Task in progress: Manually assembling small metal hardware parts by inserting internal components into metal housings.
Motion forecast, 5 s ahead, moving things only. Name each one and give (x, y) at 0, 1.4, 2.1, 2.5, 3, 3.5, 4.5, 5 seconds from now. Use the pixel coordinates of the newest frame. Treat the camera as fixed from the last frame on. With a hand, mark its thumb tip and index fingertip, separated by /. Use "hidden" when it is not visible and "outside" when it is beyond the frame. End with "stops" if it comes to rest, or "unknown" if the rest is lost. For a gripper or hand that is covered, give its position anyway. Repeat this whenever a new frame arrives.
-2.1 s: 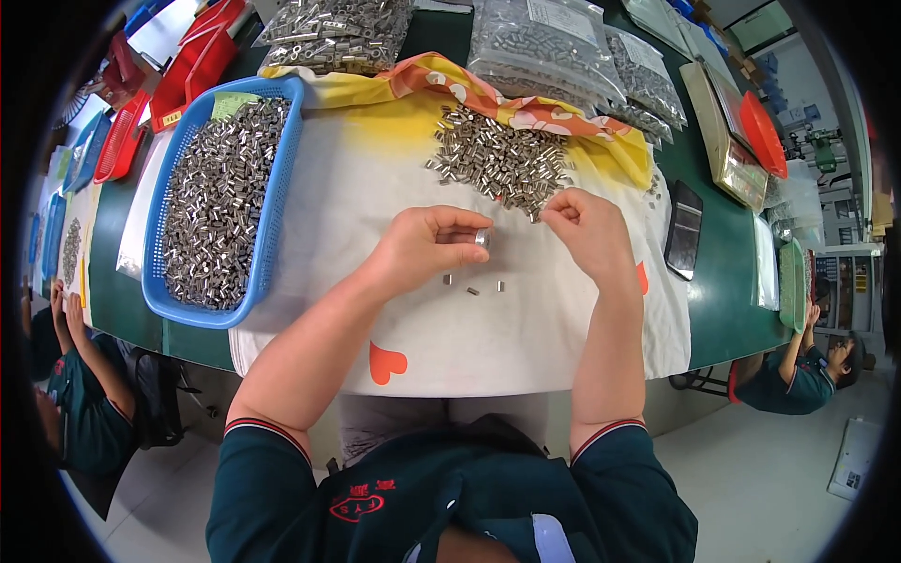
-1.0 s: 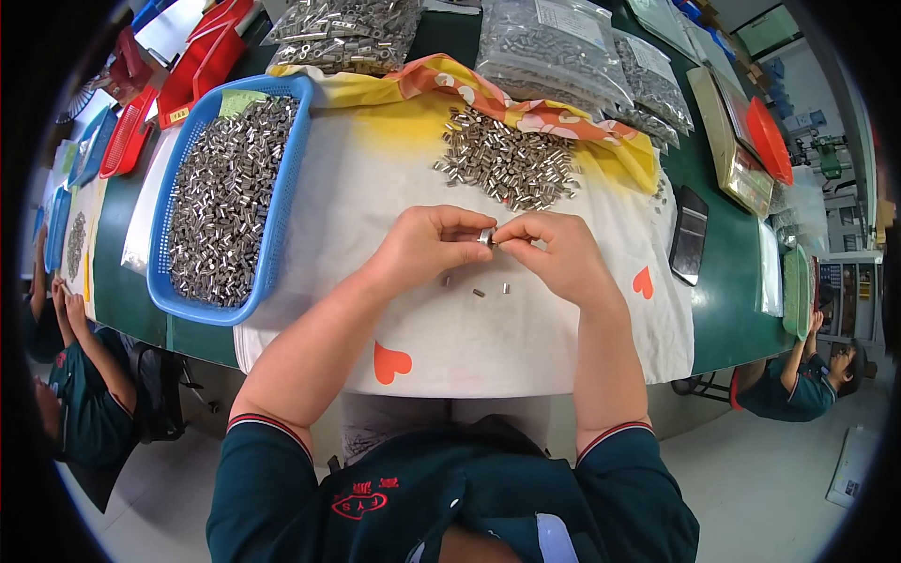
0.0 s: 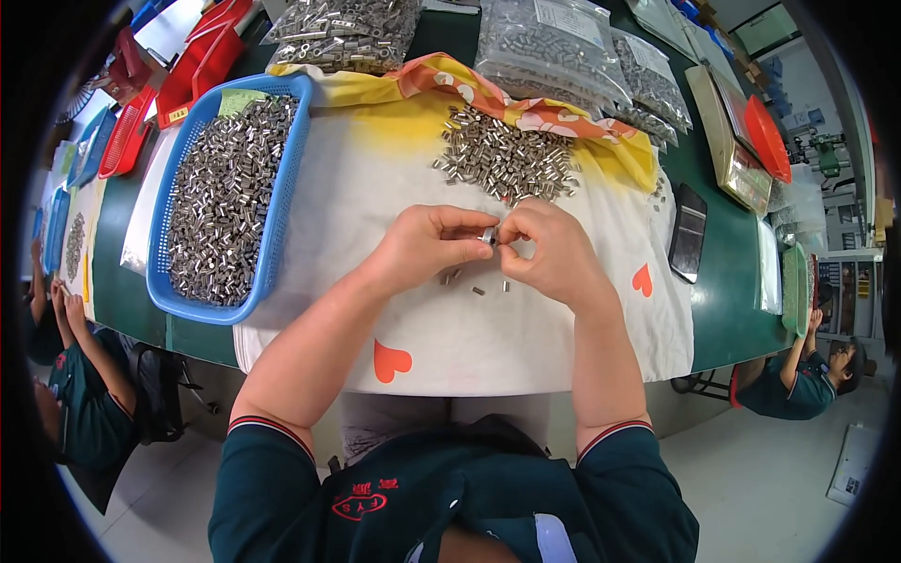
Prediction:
small metal sleeve: hidden (508, 220) (488, 225) hidden hidden hidden hidden hidden
small metal sleeve: hidden hidden hidden hidden (510, 220) (488, 224) hidden hidden
small metal sleeve: hidden hidden hidden hidden hidden hidden (515, 217) (487, 228)
left hand: (487, 250)/(492, 225) (476, 231)/(482, 207) (480, 240)/(482, 214) (483, 257)/(490, 234) (477, 237)/(485, 215) (479, 236)/(481, 210) (484, 247)/(489, 225) (482, 240)/(483, 217)
right hand: (508, 251)/(516, 245) (509, 229)/(512, 221) (501, 235)/(501, 227) (536, 222)/(536, 214) (522, 226)/(520, 218) (499, 234)/(498, 228) (529, 222)/(529, 218) (502, 234)/(503, 227)

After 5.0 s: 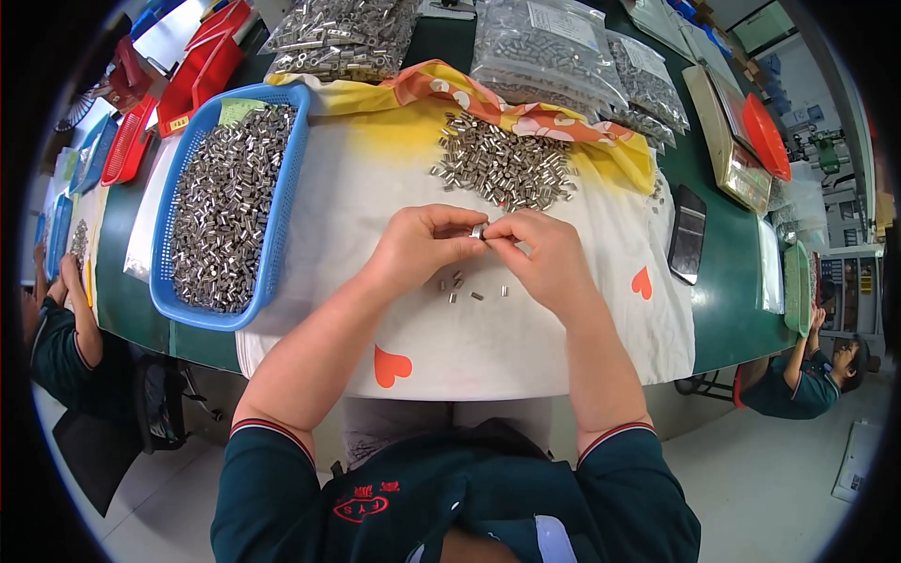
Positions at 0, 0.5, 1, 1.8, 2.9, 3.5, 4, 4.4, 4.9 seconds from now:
round steel ring gauge: (479, 232) (487, 250) (481, 232) (488, 246) (483, 232) (483, 231) (494, 251) (487, 252) (476, 219)
small metal sleeve: hidden (508, 210) (492, 232) hidden hidden hidden hidden hidden hidden
left hand: (479, 246)/(480, 223) (488, 265)/(492, 241) (479, 243)/(485, 216) (487, 261)/(493, 238) (480, 244)/(486, 223) (478, 242)/(487, 223) (489, 266)/(498, 243) (482, 268)/(493, 244) (470, 232)/(477, 205)
right hand: (499, 240)/(500, 232) (518, 216)/(519, 208) (503, 238)/(504, 230) (511, 215)/(516, 207) (494, 242)/(495, 229) (494, 237)/(501, 229) (503, 204)/(506, 199) (497, 210)/(499, 203) (502, 229)/(504, 221)

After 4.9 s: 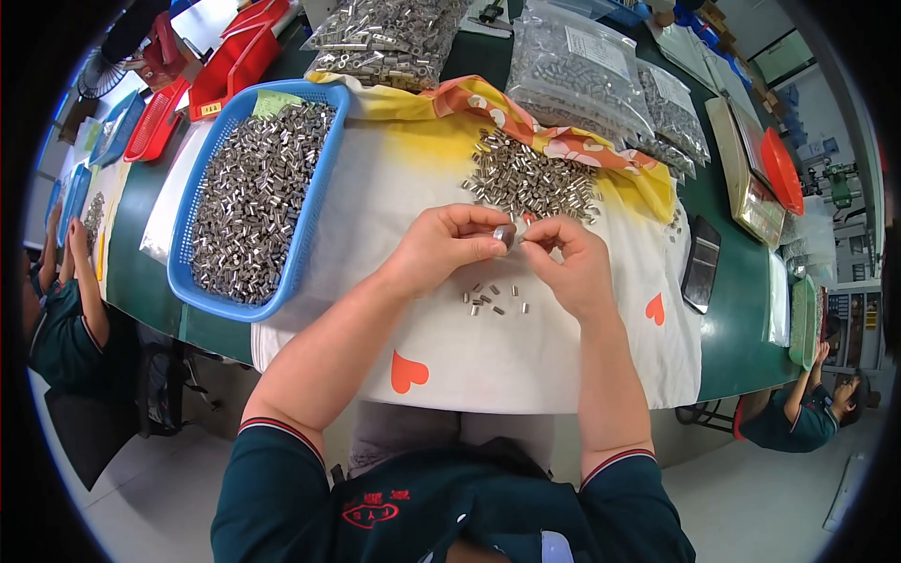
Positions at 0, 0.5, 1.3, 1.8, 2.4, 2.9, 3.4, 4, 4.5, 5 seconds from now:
round steel ring gauge: (504, 235) (505, 243) (501, 238) (504, 240) (508, 254) (503, 235) (503, 244) (508, 246) (505, 238) (507, 251)
left hand: (497, 248)/(506, 222) (502, 253)/(505, 230) (500, 247)/(507, 226) (502, 251)/(505, 228) (504, 271)/(513, 246) (498, 243)/(504, 222) (502, 256)/(505, 234) (509, 261)/(516, 243) (503, 250)/(508, 228) (505, 263)/(510, 238)
right hand: (529, 247)/(531, 239) (523, 254)/(525, 244) (520, 235)/(515, 227) (519, 249)/(519, 242) (519, 222)/(525, 216) (526, 245)/(524, 237) (520, 260)/(523, 250) (520, 229)/(517, 220) (521, 249)/(520, 243) (533, 240)/(532, 233)

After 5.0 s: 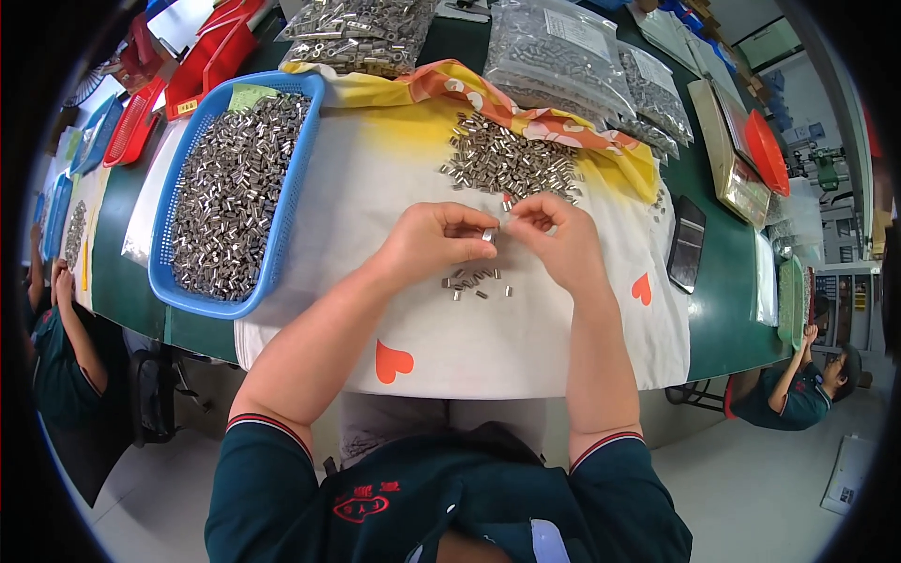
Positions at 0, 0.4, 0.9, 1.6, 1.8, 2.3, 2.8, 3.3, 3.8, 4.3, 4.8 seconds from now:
round steel ring gauge: (490, 235) (492, 229) (489, 224) (495, 256) (490, 238) (487, 226) (491, 242) (496, 269) (492, 238) (487, 227) (491, 238)
left hand: (488, 246)/(493, 222) (489, 239)/(496, 220) (486, 236)/(490, 214) (488, 271)/(496, 246) (491, 254)/(496, 235) (484, 236)/(490, 214) (492, 256)/(498, 234) (493, 282)/(501, 260) (488, 242)/(496, 224) (485, 239)/(490, 214) (487, 254)/(494, 228)
right hand: (516, 223)/(515, 215) (508, 217)/(510, 212) (505, 233)/(502, 225) (521, 212)/(526, 207) (512, 211)/(516, 207) (504, 238)/(505, 230) (506, 249)/(509, 242) (518, 270)/(510, 265) (522, 215)/(519, 207) (505, 236)/(504, 230) (516, 233)/(515, 225)

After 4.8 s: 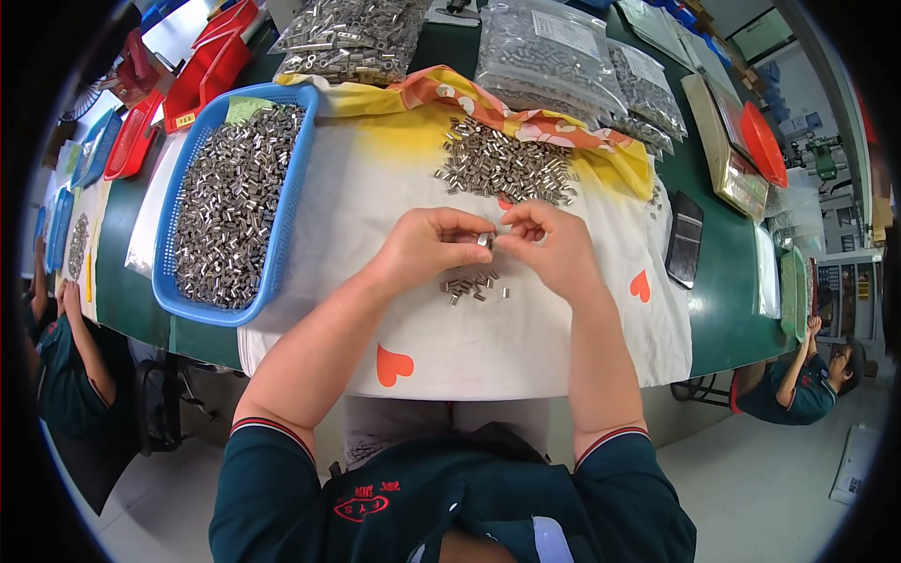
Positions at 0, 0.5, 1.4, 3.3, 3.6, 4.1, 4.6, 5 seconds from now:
round steel ring gauge: (486, 241) (488, 248) (488, 239) (483, 232) (494, 260) (487, 229) (482, 231) (490, 241)
left hand: (482, 256)/(488, 231) (487, 262)/(494, 242) (487, 251)/(492, 226) (481, 246)/(486, 223) (490, 273)/(497, 250) (483, 239)/(489, 218) (481, 239)/(486, 217) (485, 252)/(493, 230)
right hand: (510, 234)/(509, 226) (526, 223)/(528, 222) (506, 243)/(506, 236) (503, 240)/(502, 230) (511, 215)/(512, 205) (516, 220)/(509, 210) (498, 235)/(499, 222) (511, 230)/(509, 229)

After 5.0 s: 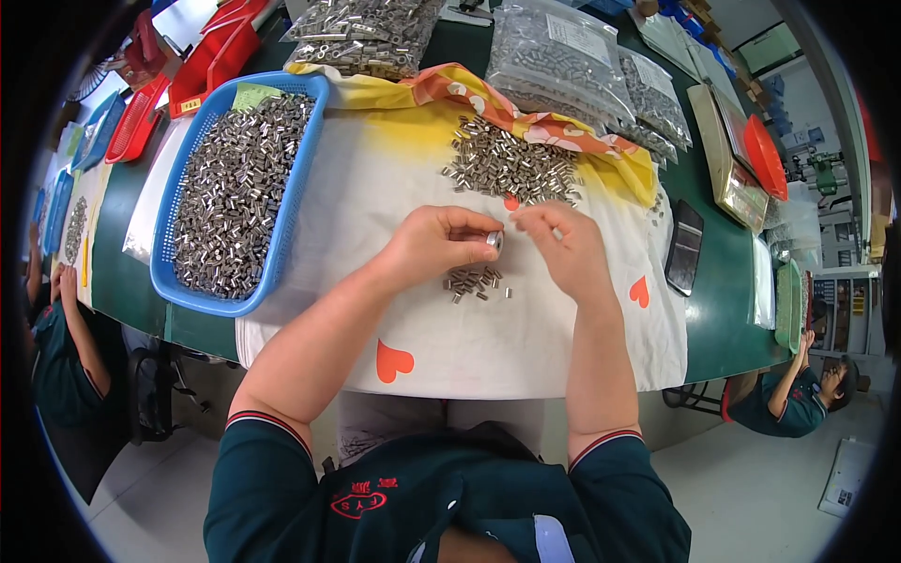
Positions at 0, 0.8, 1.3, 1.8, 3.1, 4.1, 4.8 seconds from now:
small metal sleeve: hidden hidden hidden hidden hidden (531, 206) (497, 225)
left hand: (489, 251)/(497, 229) (485, 239)/(493, 218) (485, 244)/(490, 223) (491, 254)/(497, 235) (487, 242)/(492, 218) (491, 258)/(498, 239) (483, 229)/(489, 210)
right hand: (516, 231)/(514, 230) (506, 237)/(504, 231) (505, 244)/(502, 235) (515, 237)/(512, 228) (505, 241)/(511, 237) (546, 217)/(544, 211) (502, 233)/(503, 224)

